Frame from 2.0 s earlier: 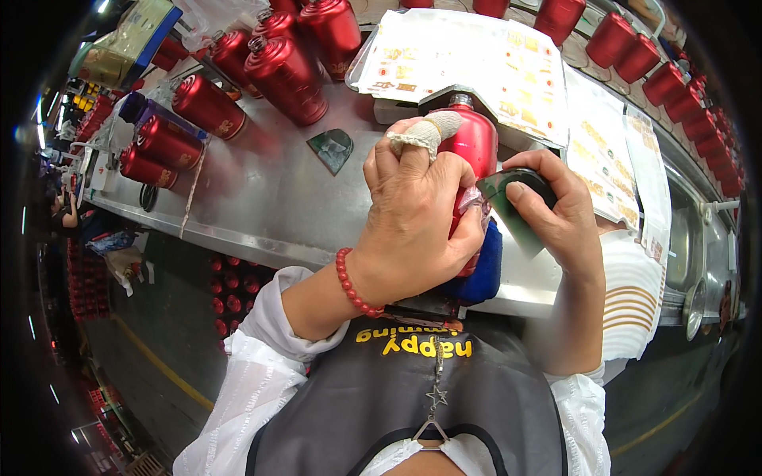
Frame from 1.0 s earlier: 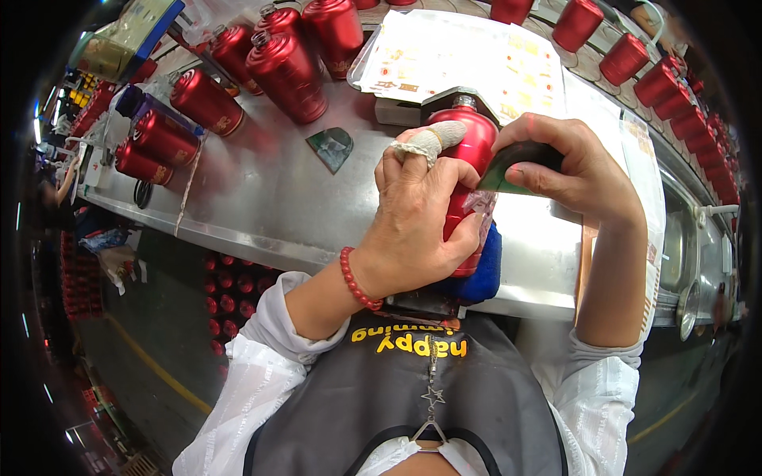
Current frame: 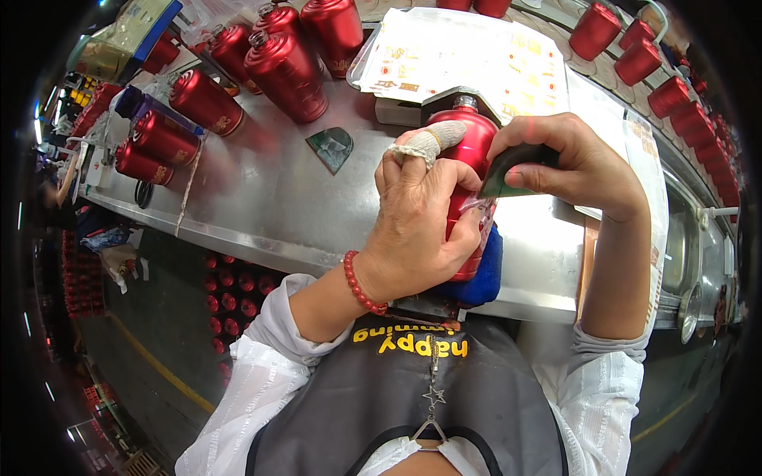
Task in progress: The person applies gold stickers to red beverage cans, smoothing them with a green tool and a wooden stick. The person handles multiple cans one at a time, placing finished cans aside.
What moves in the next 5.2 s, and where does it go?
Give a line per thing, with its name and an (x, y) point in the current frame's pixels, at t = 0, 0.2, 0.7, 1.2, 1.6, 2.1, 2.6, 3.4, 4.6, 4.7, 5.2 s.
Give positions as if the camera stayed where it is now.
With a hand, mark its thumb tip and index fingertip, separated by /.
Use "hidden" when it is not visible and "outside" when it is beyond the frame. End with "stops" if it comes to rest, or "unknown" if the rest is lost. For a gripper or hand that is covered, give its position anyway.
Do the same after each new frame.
red bottle: (462, 188) (462, 188) (463, 188) (460, 208) (460, 208) (460, 208) (460, 208) (456, 187) (454, 193) stops
dark green scraper: (514, 169) (519, 171) (518, 186) hidden hidden hidden hidden (570, 213) (511, 140) stops
gold Chinese-character sticker: (479, 208) (479, 205) (473, 202) (497, 212) (492, 176) (493, 152) (530, 169) (528, 195) (468, 181) stops
left hand: (462, 210)/(470, 178) (462, 210)/(470, 178) (467, 212)/(475, 187) (465, 191)/(469, 178) (459, 135)/(455, 128) (480, 148)/(486, 97) (517, 176)/(502, 158) (450, 278)/(420, 179) (453, 192)/(423, 131) stops
right hand: (506, 182)/(493, 156) (512, 184)/(497, 158) (515, 201)/(498, 176) (529, 191)/(501, 164) (514, 194)/(516, 194) (516, 179)/(524, 157) (523, 192)/(538, 155) (556, 187)/(570, 189) (474, 139)/(491, 134) stops

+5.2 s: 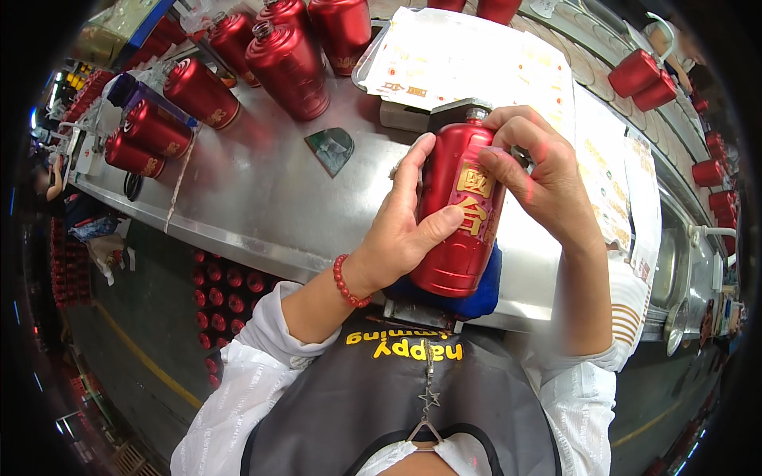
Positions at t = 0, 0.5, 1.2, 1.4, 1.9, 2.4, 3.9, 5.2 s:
dark green scraper: (519, 158) (520, 160) hidden hidden hidden hidden hidden (476, 160)
left hand: (458, 209)/(431, 139) (457, 203)/(430, 139) (457, 184)/(435, 136) (469, 170)/(441, 117) (474, 155)/(459, 124) (469, 132)/(460, 120) (472, 132)/(470, 124) (419, 181)/(430, 149)
right hand: (482, 155)/(499, 151) (483, 153)/(501, 153) (486, 219)/(513, 158) (478, 219)/(512, 157) (477, 222)/(510, 159) (477, 223)/(511, 161) (480, 225)/(509, 164) (484, 181)/(477, 163)

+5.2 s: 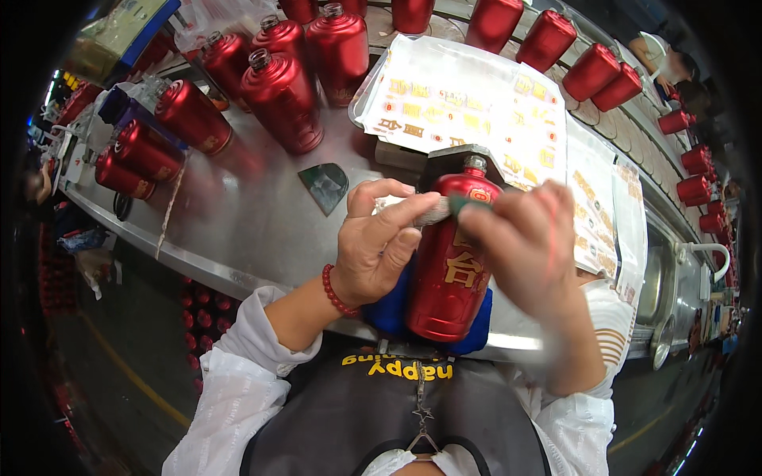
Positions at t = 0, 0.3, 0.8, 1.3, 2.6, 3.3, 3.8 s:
dark green scraper: (473, 212) (495, 252) (515, 273) (504, 263) (481, 274) (600, 234) hidden
left hand: (416, 232)/(427, 197) (449, 280)/(459, 218) (457, 242)/(432, 172) (459, 301)/(486, 239) (447, 326)/(428, 241) (457, 352)/(476, 312) (422, 352)/(446, 317)
right hand: (480, 232)/(474, 216) (500, 232)/(506, 222) (514, 262)/(521, 244) (513, 246)/(506, 239) (476, 283)/(480, 274) (600, 232)/(597, 209) (596, 187)/(609, 184)

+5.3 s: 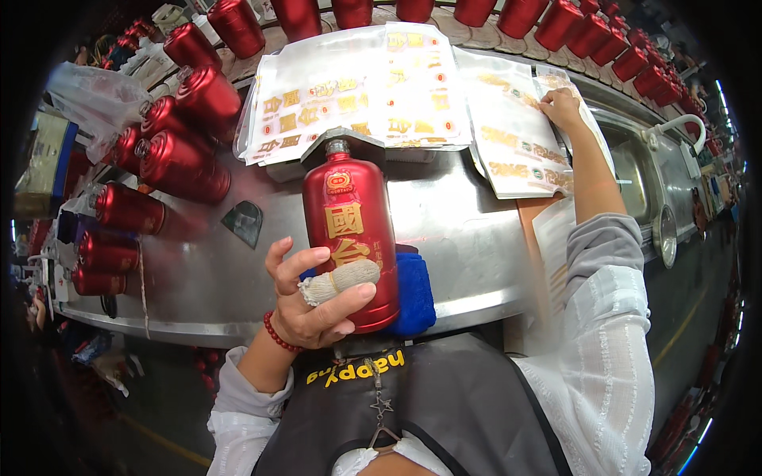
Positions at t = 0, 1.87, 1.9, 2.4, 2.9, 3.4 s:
dark green scraper: hidden hidden hidden (462, 247) (429, 266) (427, 267)
left hand: (356, 328)/(369, 289) (340, 281)/(328, 286) (340, 281)/(328, 286) (344, 284)/(322, 285) (360, 282)/(310, 237) (357, 284)/(313, 234)
right hand: (540, 105)/(543, 103) (429, 255)/(451, 255) (429, 254)/(451, 255) (430, 241)/(447, 241) (385, 285)/(417, 260) (385, 284)/(416, 259)

